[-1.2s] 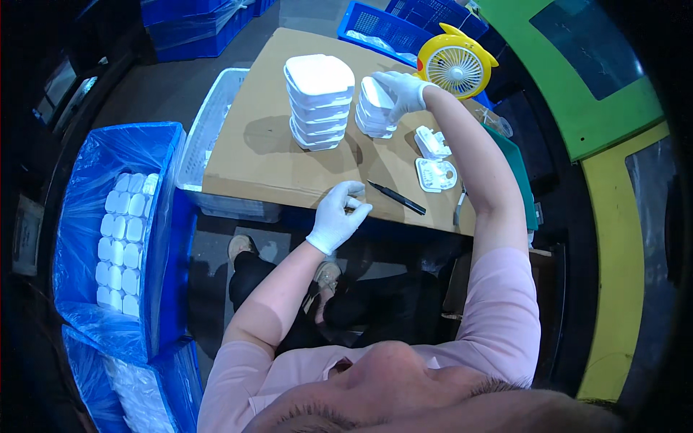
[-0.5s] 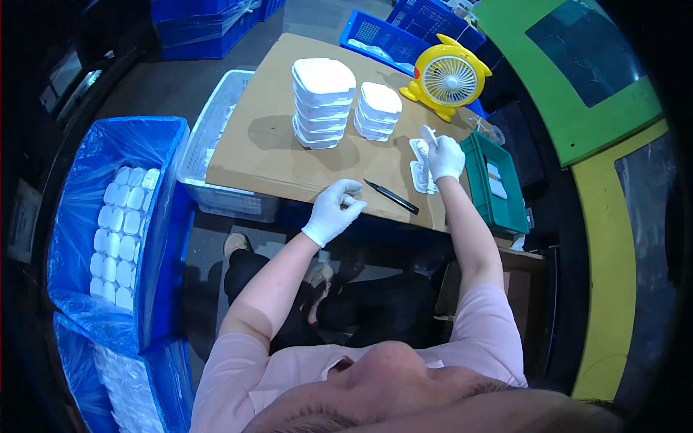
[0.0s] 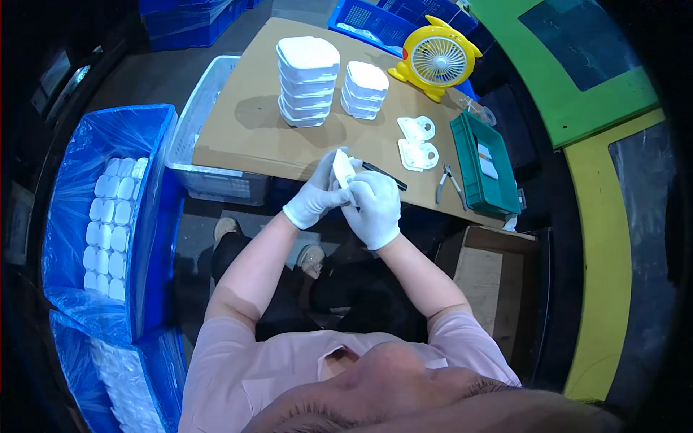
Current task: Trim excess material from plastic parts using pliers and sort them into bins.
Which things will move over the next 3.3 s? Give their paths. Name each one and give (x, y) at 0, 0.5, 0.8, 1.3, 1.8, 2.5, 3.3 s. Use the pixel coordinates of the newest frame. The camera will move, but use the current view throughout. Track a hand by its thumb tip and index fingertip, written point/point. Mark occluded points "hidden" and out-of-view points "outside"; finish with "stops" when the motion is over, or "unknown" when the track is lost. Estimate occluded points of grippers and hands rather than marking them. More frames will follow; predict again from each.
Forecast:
white square plastic part with molded underside: (343, 171) (310, 184) (310, 189) (325, 185) (323, 188) (325, 191) (322, 183)
black trimming knife: (384, 175) (373, 164) (379, 161) (331, 209) (327, 210) (328, 215) (378, 176)
left hand: (353, 194)/(347, 149) (286, 161)/(333, 168) (285, 159)/(340, 173) (305, 161)/(344, 170) (308, 158)/(346, 171) (305, 162)/(339, 172) (303, 158)/(342, 171)
right hand: (346, 196)/(353, 192) (375, 170)/(379, 161) (380, 170)/(381, 160) (340, 220)/(330, 199) (335, 220)/(325, 201) (331, 227)/(318, 203) (372, 182)/(375, 163)

